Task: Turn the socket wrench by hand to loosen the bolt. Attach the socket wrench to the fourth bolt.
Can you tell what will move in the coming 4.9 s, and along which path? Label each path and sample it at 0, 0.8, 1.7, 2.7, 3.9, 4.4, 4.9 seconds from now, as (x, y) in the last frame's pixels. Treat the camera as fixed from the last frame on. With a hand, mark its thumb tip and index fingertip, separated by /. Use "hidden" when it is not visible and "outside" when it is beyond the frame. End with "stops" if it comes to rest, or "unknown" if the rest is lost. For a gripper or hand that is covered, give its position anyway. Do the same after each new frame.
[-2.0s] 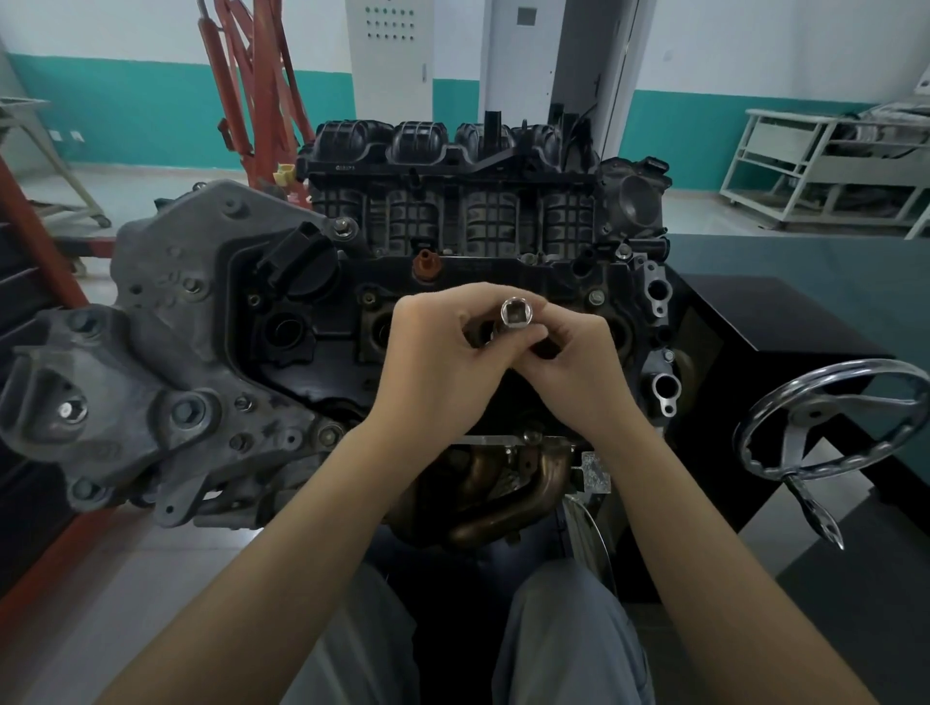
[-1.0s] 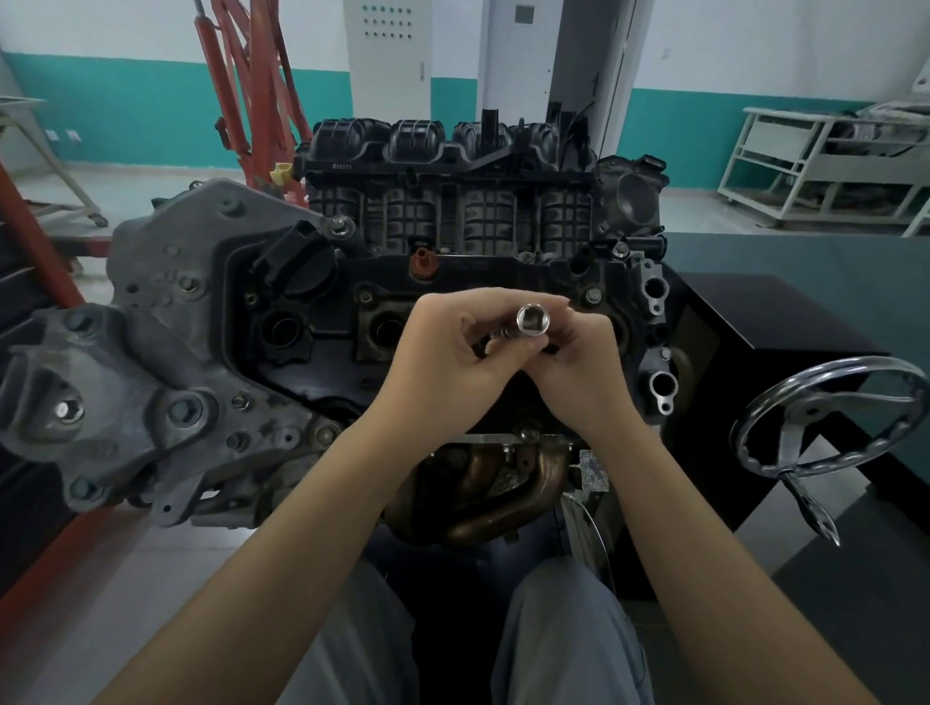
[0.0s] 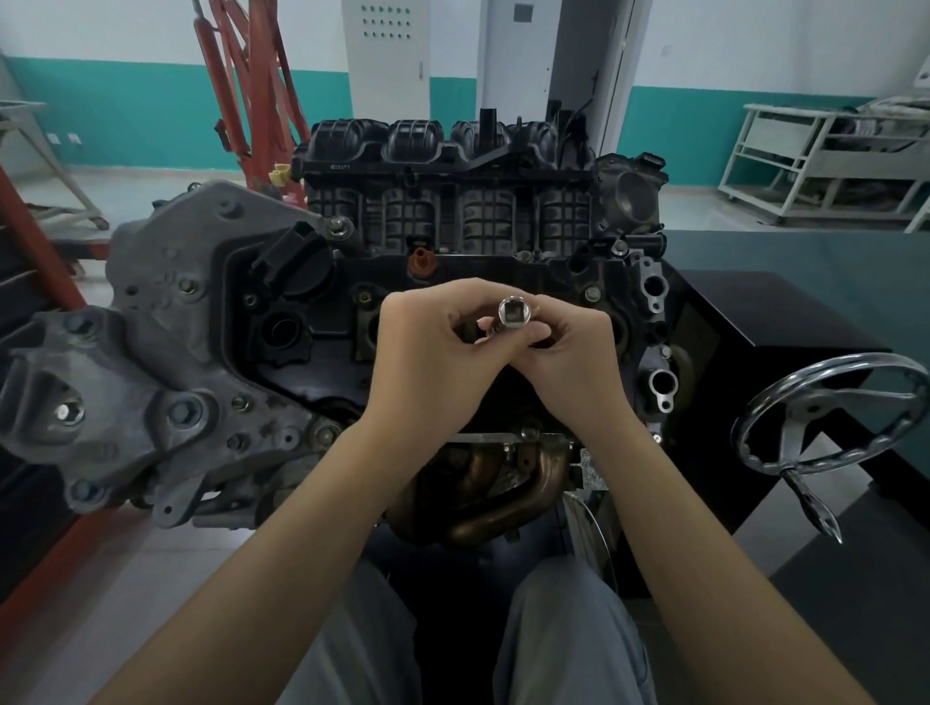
chrome socket wrench extension: (510, 315) (518, 315) (513, 316) (527, 314) (528, 287) hidden hidden
left hand: (535, 328)/(536, 295) (538, 331)/(532, 300) (526, 328)/(536, 296) (531, 334)/(550, 280) (530, 308)/(540, 286) unknown

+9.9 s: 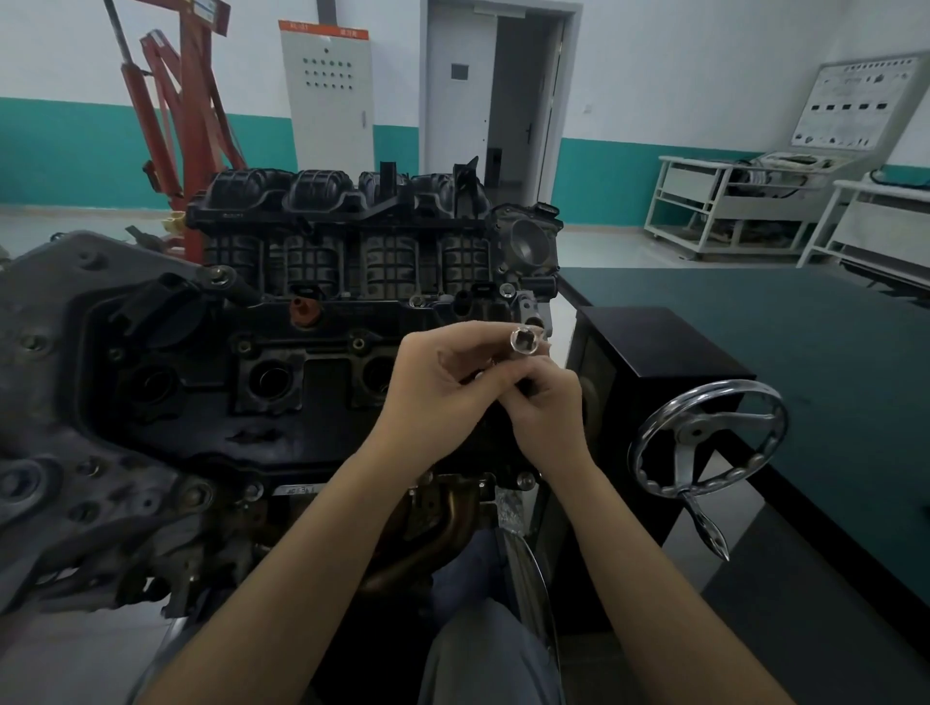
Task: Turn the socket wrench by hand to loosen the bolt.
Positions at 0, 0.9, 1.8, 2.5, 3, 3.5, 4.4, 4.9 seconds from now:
left hand: (525, 363)/(535, 325) (536, 372)/(545, 340) (537, 374)/(546, 342) (521, 349)/(537, 311) (530, 358)/(545, 324) (529, 355)/(529, 329) (528, 357)/(539, 328) (527, 356)/(541, 318)

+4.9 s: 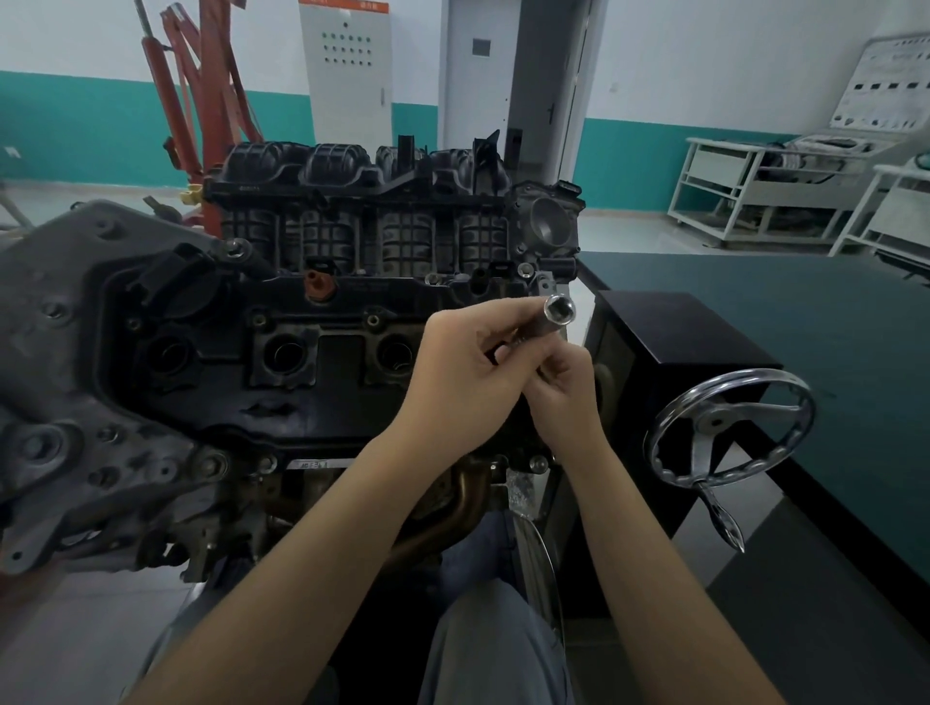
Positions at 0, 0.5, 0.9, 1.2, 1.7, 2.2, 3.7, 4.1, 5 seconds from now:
chrome socket wrench extension: (542, 324) (546, 333) (549, 333) (545, 332) (547, 341) (556, 347) (548, 332) (547, 328) (546, 341)
left hand: (545, 335)/(561, 297) (548, 349)/(569, 314) (546, 347)/(567, 306) (552, 335)/(564, 306) (547, 349)/(571, 318) (558, 354)/(589, 313) (552, 339)/(568, 313) (548, 334)/(558, 305) (546, 349)/(568, 308)

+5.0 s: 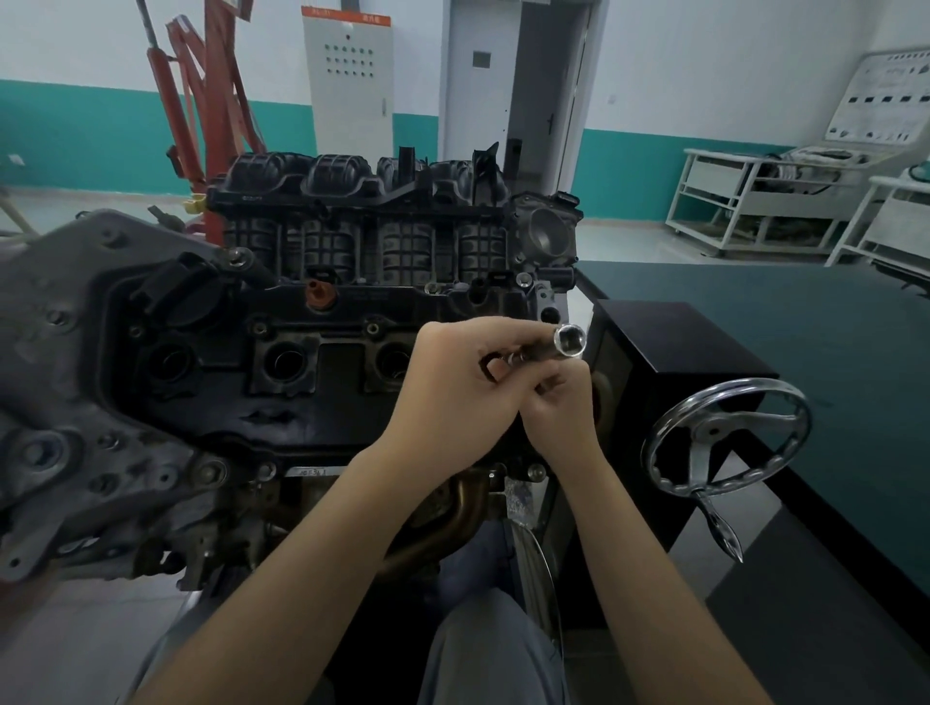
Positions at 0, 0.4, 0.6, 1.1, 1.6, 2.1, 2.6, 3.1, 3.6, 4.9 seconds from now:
left hand: (543, 359)/(564, 319) (544, 361)/(562, 323) (556, 377)/(562, 328) (554, 360)/(558, 329) (551, 350)/(560, 322) (556, 358)/(578, 330) (562, 364)/(575, 323) (576, 369)/(573, 329) (565, 354)/(571, 328) (548, 365)/(554, 331)
right hand: (495, 358)/(488, 352) (496, 359)/(488, 358) (483, 359)/(493, 353) (495, 357)/(505, 368) (494, 359)/(486, 350) (495, 357)/(487, 355) (495, 356)/(493, 351) (502, 359)/(499, 355) (503, 356)/(497, 353) (486, 361)/(484, 348)

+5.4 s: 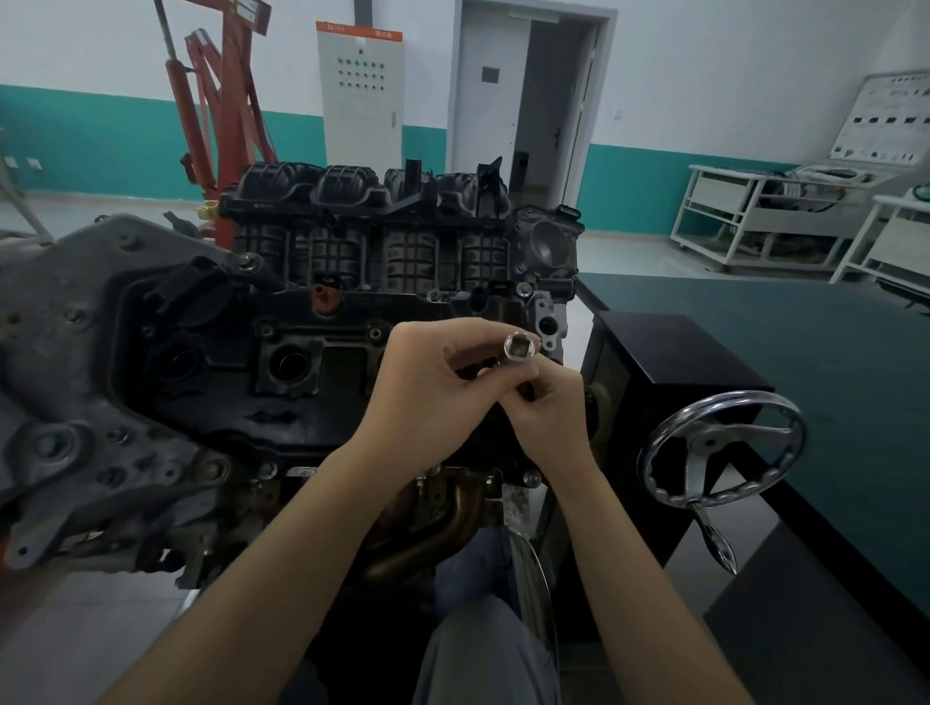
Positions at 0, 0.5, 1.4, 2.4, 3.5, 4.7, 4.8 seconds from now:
chrome socket wrench extension: (513, 352) (521, 357) (522, 363) (530, 365) (522, 364) stops
left hand: (527, 367)/(533, 340) (536, 366)/(551, 333) (545, 378)/(555, 338) (551, 375)/(547, 344) (535, 369)/(543, 351) (556, 389)/(552, 348) (542, 369)/(545, 345)
right hand: (487, 366)/(481, 354) (489, 368)/(484, 352) (490, 373)/(483, 367) (495, 372)/(490, 388) (494, 370)/(479, 351) (491, 368)/(486, 371) (488, 371)/(480, 358)

